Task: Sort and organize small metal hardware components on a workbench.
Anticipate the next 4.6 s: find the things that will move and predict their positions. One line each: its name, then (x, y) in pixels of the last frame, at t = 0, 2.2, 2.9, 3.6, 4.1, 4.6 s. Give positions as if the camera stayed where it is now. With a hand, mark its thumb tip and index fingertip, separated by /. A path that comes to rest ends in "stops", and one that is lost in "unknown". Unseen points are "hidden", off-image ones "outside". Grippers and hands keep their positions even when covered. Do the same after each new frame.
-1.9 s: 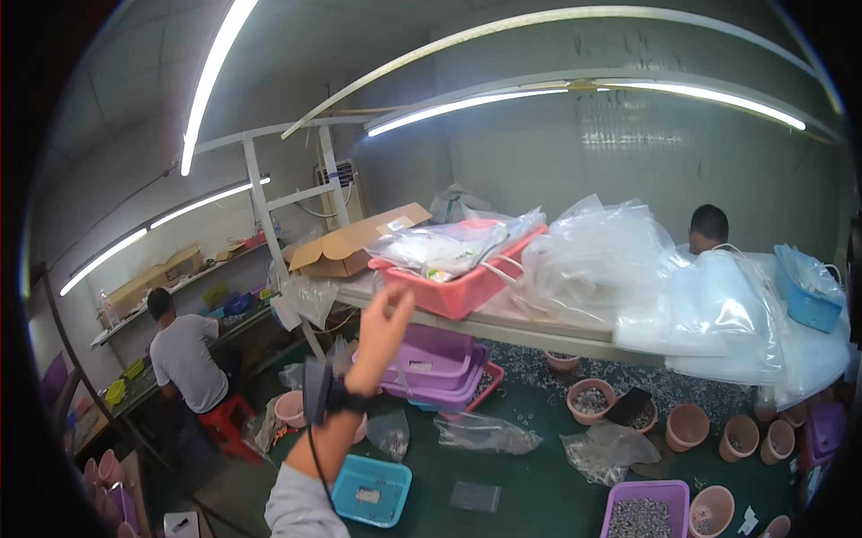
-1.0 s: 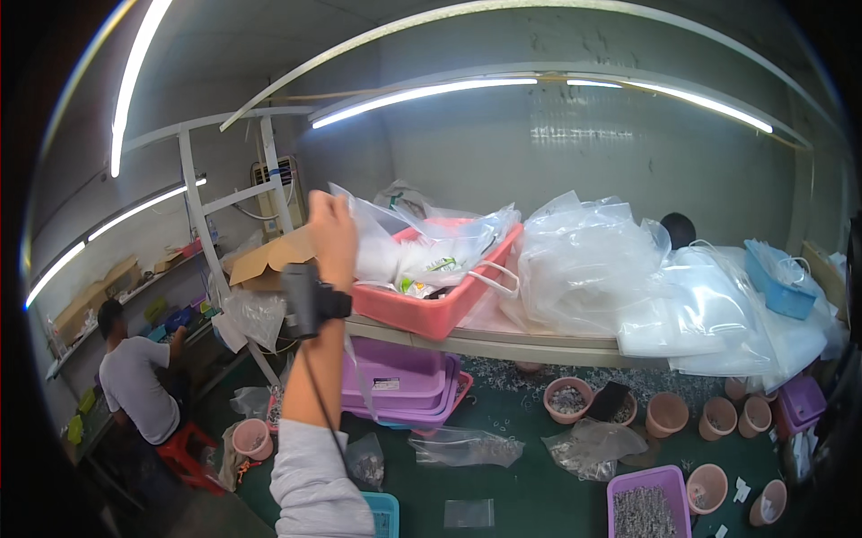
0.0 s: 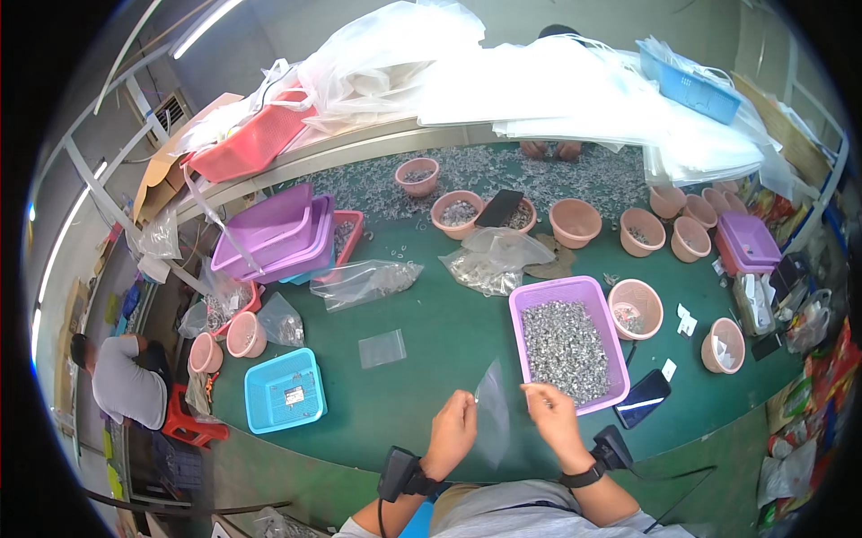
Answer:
empty clear plastic bag: (492, 414) (458, 431) (591, 450) (590, 383) (596, 371) (601, 378)
long clear bag holding metal parts: (366, 282) (377, 282) (547, 257) (569, 264) (569, 264) (573, 279)
left hand: (473, 402)/(469, 400) (343, 260)/(350, 266) (493, 188)/(501, 201) (584, 407)/(589, 376) (536, 381)/(537, 360) (528, 370)/(528, 367)
right hand: (526, 394)/(517, 400) (508, 405)/(501, 406) (613, 431)/(603, 432) (595, 369)/(602, 352) (586, 396)/(598, 369) (608, 358)/(609, 362)

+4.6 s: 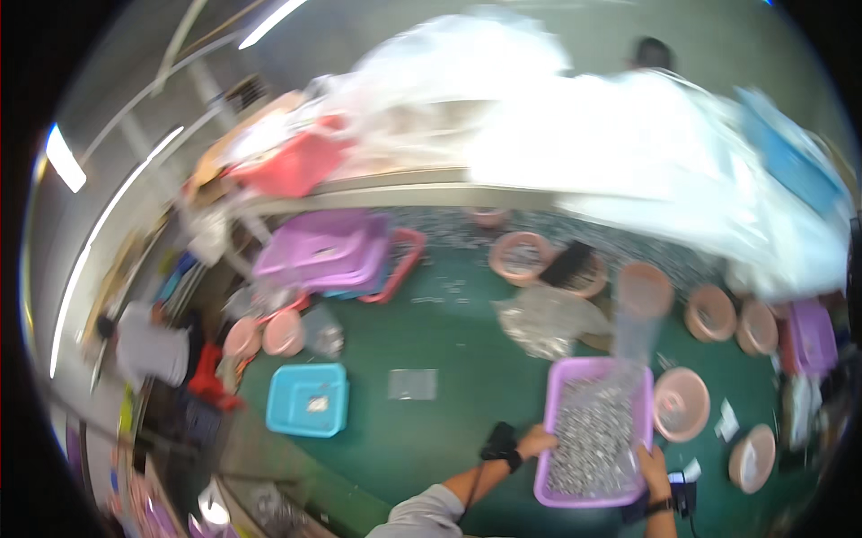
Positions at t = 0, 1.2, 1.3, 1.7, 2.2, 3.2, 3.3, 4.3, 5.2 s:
purple basket of small metal parts: (594, 432) (484, 462) (468, 452) (414, 383) (380, 353) (377, 344) (377, 344) (376, 347) (450, 441)
empty clear plastic bag: (624, 465) (531, 492) (520, 479) (458, 377) (416, 345) (407, 303) (407, 303) (413, 314) (497, 433)
long clear bag holding metal parts: (626, 358) (453, 366) (420, 363) (332, 323) (314, 321) (310, 315) (310, 315) (320, 322) (405, 353)
left hand: (553, 440)/(555, 435) (443, 486)/(436, 454) (435, 480)/(424, 451) (409, 425)/(398, 408) (387, 390)/(371, 381) (409, 437)/(419, 435) (417, 440)/(426, 437) (326, 353)/(329, 351) (398, 355)/(404, 353)
right hand: (638, 446)/(638, 448) (538, 456)/(536, 455) (524, 441)/(524, 442) (444, 348)/(456, 345) (399, 321)/(412, 318) (530, 499)/(550, 494) (529, 500)/(549, 494) (447, 344)/(452, 351) (498, 467)/(491, 467)

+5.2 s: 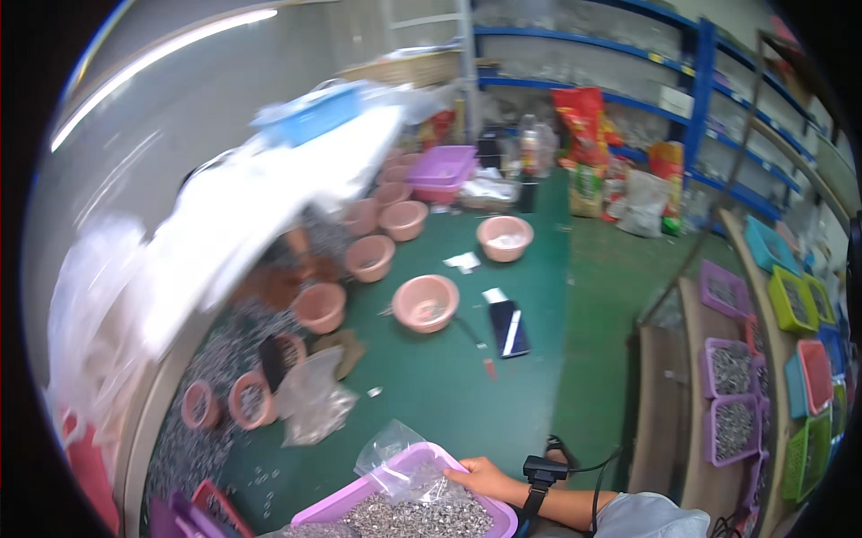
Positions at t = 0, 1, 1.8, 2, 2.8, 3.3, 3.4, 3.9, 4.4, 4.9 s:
purple basket of small metal parts: (411, 511) (694, 323) (707, 223) (687, 242) (746, 226) (738, 263) (719, 285) (619, 329) (631, 375) (640, 375)
empty clear plastic bag: (401, 464) (730, 313) (747, 216) (725, 251) (789, 268) (756, 382) (710, 404) (621, 356) (658, 397) hidden
long clear bag holding metal parts: (307, 531) (662, 239) (703, 139) (680, 168) (730, 162) (730, 270) (715, 301) (686, 316) (678, 352) hidden
left hand: outside/(315, 537) (648, 288)/(649, 289) (657, 183)/(660, 183) (646, 207)/(649, 206) (719, 185)/(724, 187) (709, 252)/(715, 257) (691, 279)/(695, 285) (642, 325)/(641, 329) (649, 349)/(645, 351) (663, 341)/(659, 342)
right hand: (446, 470)/(448, 478) (722, 359)/(716, 362) (739, 264)/(735, 263) (711, 287)/(709, 285) (774, 285)/(774, 285) (741, 332)/(737, 342) (698, 347)/(696, 357) (584, 338)/(581, 332) (625, 398)/(619, 400) (668, 407)/(665, 411)

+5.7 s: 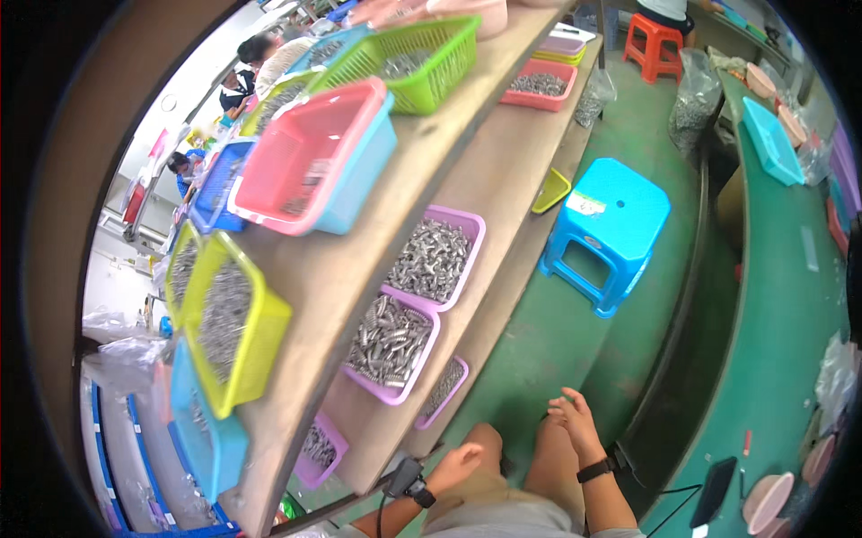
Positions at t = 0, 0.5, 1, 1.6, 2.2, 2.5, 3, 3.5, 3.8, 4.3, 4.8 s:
small clear zip bag: (810, 249) (810, 249) (810, 249) (810, 249) (810, 249) (803, 263) (806, 274) (768, 284) (775, 270) hidden hidden
left hand: (477, 456)/(479, 441) (602, 454)/(630, 429) unknown

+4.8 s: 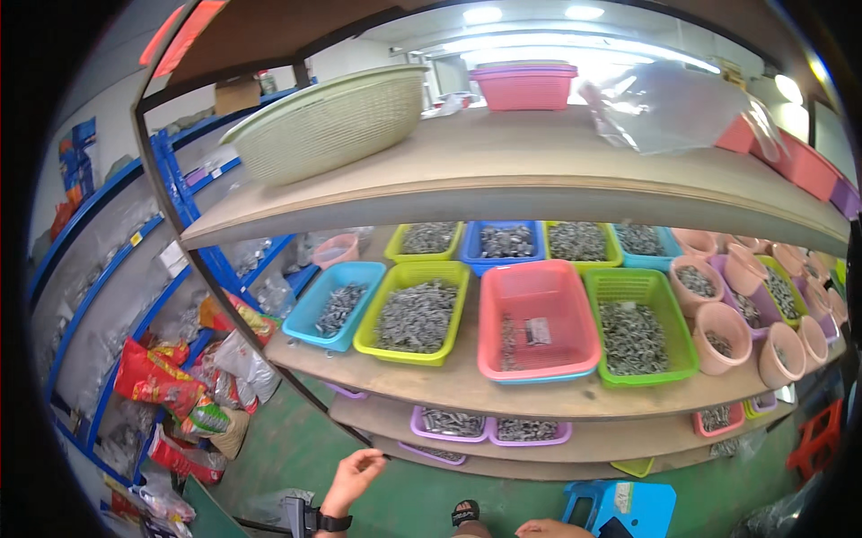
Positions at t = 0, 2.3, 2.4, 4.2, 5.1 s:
yellow-green basket of metal parts: (414, 312) (420, 323) (420, 325) (426, 363) (459, 435)
left hand: (376, 457)/(377, 450) (390, 365)/(396, 372) (390, 364)/(397, 371) (382, 394)/(394, 384) (398, 463)/(414, 462)
right hand: (525, 534)/(520, 530) (442, 370)/(447, 350) (444, 378)/(449, 357) (437, 422)/(445, 408) (479, 528)/(494, 500)

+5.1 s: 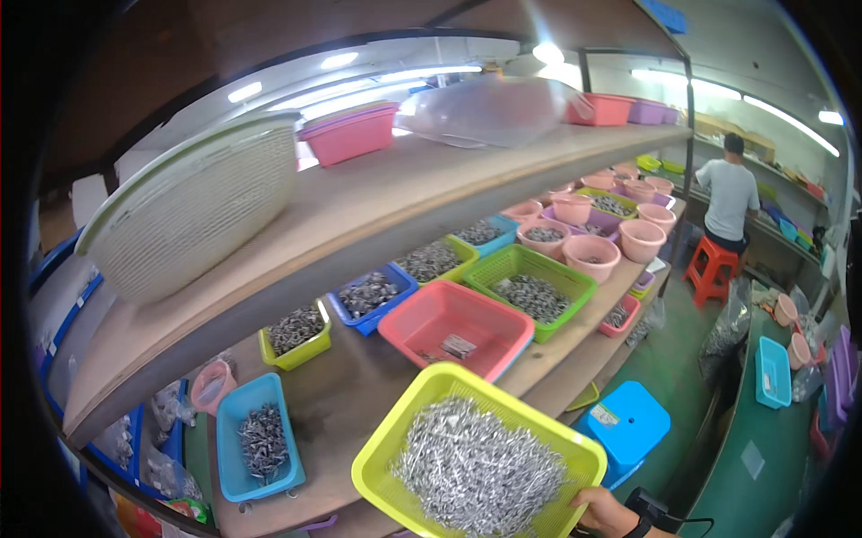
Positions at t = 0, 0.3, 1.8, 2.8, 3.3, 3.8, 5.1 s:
small clear zip bag: (753, 460) (753, 460) (753, 460) (748, 465) (764, 438) stops
yellow-green basket of metal parts: (478, 460) (603, 416) (714, 533) (728, 529) stops
left hand: (457, 526)/(464, 514) (560, 488)/(563, 473) (662, 475)/(658, 479) (729, 474)/(731, 467) (734, 510)/(733, 513) (712, 533)/(714, 532) (739, 517)/(740, 526)
right hand: (570, 500)/(550, 479) (659, 483)/(643, 455) outside (722, 528)/(727, 529) (718, 532)/(718, 536) (715, 533)/(718, 534) (741, 522)/(744, 524)

